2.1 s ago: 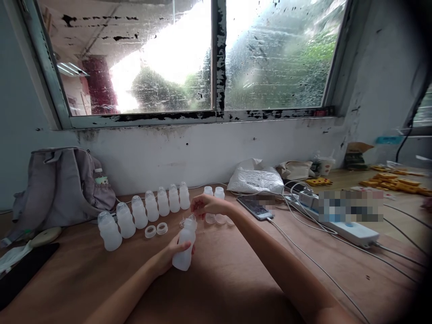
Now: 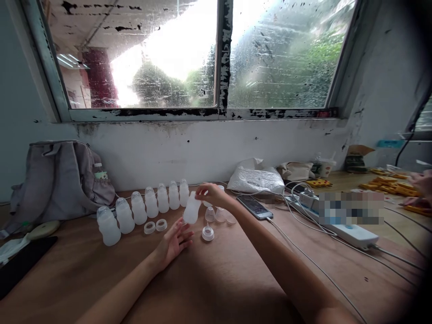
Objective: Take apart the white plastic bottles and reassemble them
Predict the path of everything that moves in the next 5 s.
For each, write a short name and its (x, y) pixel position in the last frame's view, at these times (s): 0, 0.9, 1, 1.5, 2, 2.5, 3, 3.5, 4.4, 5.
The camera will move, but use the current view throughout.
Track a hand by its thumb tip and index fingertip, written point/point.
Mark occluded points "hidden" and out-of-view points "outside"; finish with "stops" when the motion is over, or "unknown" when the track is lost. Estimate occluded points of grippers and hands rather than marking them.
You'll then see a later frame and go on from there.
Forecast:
white plastic bottle body: (192, 209) (197, 197) stops
white screw ring: (208, 235) (208, 235) (208, 233) (192, 227) (185, 237) (184, 237) (184, 240) (173, 226) stops
clear silicone nipple: (208, 230) (208, 230) (208, 229) (193, 224) (187, 236) (187, 236) (194, 227) (199, 218) stops
left hand: (180, 223)/(185, 216) (203, 233)/(200, 223) (210, 238)/(206, 224) (198, 231)/(196, 221) (185, 240)/(187, 230) (187, 242)/(187, 232) (188, 245)/(189, 236) (174, 231)/(175, 220) (172, 228)/(173, 219) (169, 227)/(173, 220)
right hand: (195, 197)/(197, 198) (198, 190)/(197, 190) (198, 190)/(197, 190) (196, 196)/(196, 198) (188, 240)/(185, 234) (191, 239)/(186, 234) (193, 242)/(188, 238) (199, 220)/(197, 215) (203, 218)/(198, 211) (202, 219)/(197, 211)

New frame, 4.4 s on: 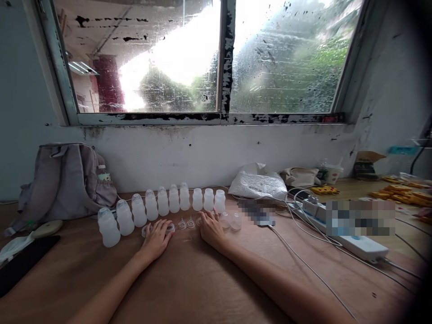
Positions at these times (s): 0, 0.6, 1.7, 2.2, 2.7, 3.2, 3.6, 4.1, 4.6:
white plastic bottle body: (185, 199) (185, 199) (185, 199) (184, 199) (184, 243) (184, 246) (183, 246) (179, 242) (177, 242)
clear dome bottle cap: (184, 186) (184, 186) (184, 186) (189, 209) (198, 246) (197, 248) (196, 249) (202, 240) (220, 206)
left hand: (171, 231)/(173, 223) (168, 231)/(172, 224) (168, 231)/(172, 225) (169, 230)/(173, 220) (178, 242)/(184, 231) (177, 243)/(185, 234) (177, 244)/(185, 235) (176, 245)/(181, 233) (175, 245)/(179, 233)
right hand: (203, 223)/(198, 215) (202, 223)/(197, 215) (199, 215)/(195, 202) (182, 194)/(182, 187) (192, 254)/(192, 236) (194, 256)/(191, 240) (195, 256)/(191, 242) (202, 246)/(195, 234) (218, 212)/(218, 201)

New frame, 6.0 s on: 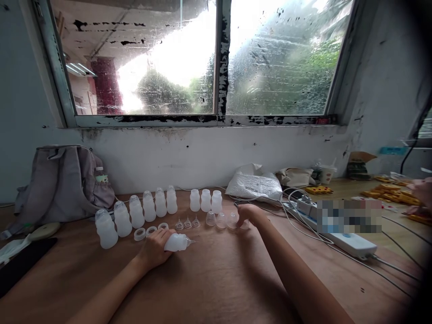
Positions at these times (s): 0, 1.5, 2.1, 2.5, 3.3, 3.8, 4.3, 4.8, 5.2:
white plastic bottle body: (173, 242) (175, 240) (171, 240) (171, 239) (172, 239) (170, 234) (170, 235) (173, 233) (185, 192)
white screw ring: (184, 241) (185, 238) (181, 236) (181, 235) (180, 231) (178, 225) (191, 229) (200, 238) (200, 238)
clear silicone nipple: (190, 241) (190, 237) hidden hidden hidden (184, 221) (192, 222) (197, 229) (200, 234)
left hand: (170, 245)/(177, 234) (172, 244)/(175, 231) (174, 245)/(174, 230) (175, 245)/(175, 234) (175, 244)/(176, 233) (175, 242)/(174, 229) (176, 239)/(176, 228) (178, 239)/(178, 230) (160, 224)/(162, 217)

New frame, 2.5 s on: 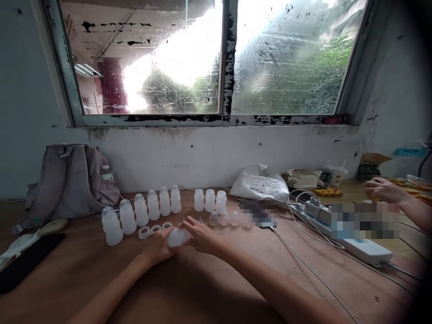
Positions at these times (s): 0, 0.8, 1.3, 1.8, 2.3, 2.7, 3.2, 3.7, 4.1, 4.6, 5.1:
white plastic bottle body: (175, 238) (176, 238) (174, 233) (174, 234) (177, 232) (189, 192) (187, 199) stops
white screw ring: (185, 234) (185, 230) (183, 224) (195, 228) (204, 238) (204, 238) (204, 238) (204, 238) (204, 238) (189, 241) (168, 254)
clear silicone nipple: hidden hidden (189, 220) (197, 222) (201, 229) (204, 234) (204, 234) (204, 234) (204, 234) (189, 236) (171, 251)
left hand: (180, 245)/(179, 233) (180, 243)/(180, 232) (180, 242)/(179, 228) (181, 238)/(180, 227) (182, 238)/(182, 230) (165, 223)/(167, 216) (175, 236)/(175, 225) (175, 236)/(176, 225) (175, 237)/(176, 225) (182, 247)/(185, 234) (176, 263)/(169, 253)
right hand: (186, 243)/(180, 229) (185, 231)/(179, 226) (187, 227)/(182, 222) (198, 224)/(196, 223) (187, 229)/(187, 224) (197, 186)/(195, 186) (190, 192)/(188, 193) (191, 193)/(190, 192) (189, 199)/(193, 199) (187, 234)/(191, 237) (167, 259)/(172, 251)

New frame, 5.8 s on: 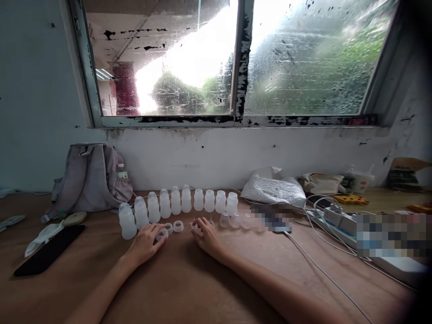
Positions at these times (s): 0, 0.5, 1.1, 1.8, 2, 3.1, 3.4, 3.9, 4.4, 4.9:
white plastic bottle body: (186, 201) (186, 201) (186, 201) (183, 238) (186, 252) (179, 254) (189, 263) (195, 275) (185, 264) (185, 256)
white screw ring: (161, 235) (155, 239) stops
clear dome bottle cap: (186, 189) (186, 189) (186, 189) (203, 225) (205, 237) (229, 224) (231, 230) stops
white screw ring: hidden hidden hidden (196, 229) (198, 242) (192, 237) (204, 252) (211, 255) (202, 242) (210, 233)
clear silicone nipple: hidden hidden hidden hidden hidden (196, 230) (210, 247) (217, 247) (207, 236) (214, 228)
left hand: (165, 237)/(168, 228) (160, 240)/(159, 235) (168, 245)/(174, 239) (180, 248)/(177, 227) (185, 260)/(185, 240) (185, 251)/(187, 251) (196, 271)/(195, 258) (200, 272)/(202, 273) (183, 251)/(196, 264) (183, 243)/(195, 257)
right hand: (195, 231)/(193, 228) (197, 234)/(195, 227) (196, 209)/(193, 204) (204, 230)/(200, 219) (205, 243)/(201, 232) (223, 226)/(223, 220) (202, 252)/(202, 253) (205, 243)/(208, 254) (218, 228)/(217, 234) (219, 228)/(218, 230)

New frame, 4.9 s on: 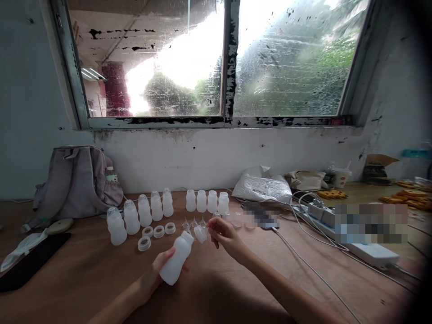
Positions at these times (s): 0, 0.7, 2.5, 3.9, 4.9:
white plastic bottle body: (175, 259) (174, 244) (180, 202) stops
white screw ring: (200, 234) (207, 250) (204, 252) (171, 242) (158, 243)
clear silicone nipple: (205, 229) (207, 244) (205, 246) (200, 241) (197, 233)
left hand: (174, 246)/(186, 259) (174, 245)/(176, 231) (185, 197)/(182, 193) (177, 250)/(175, 239) (157, 232)/(158, 226)
right hand: (209, 228)/(209, 230) (209, 243)/(204, 243) (203, 251)/(204, 244) (201, 247)/(199, 242) (202, 232)/(198, 228)

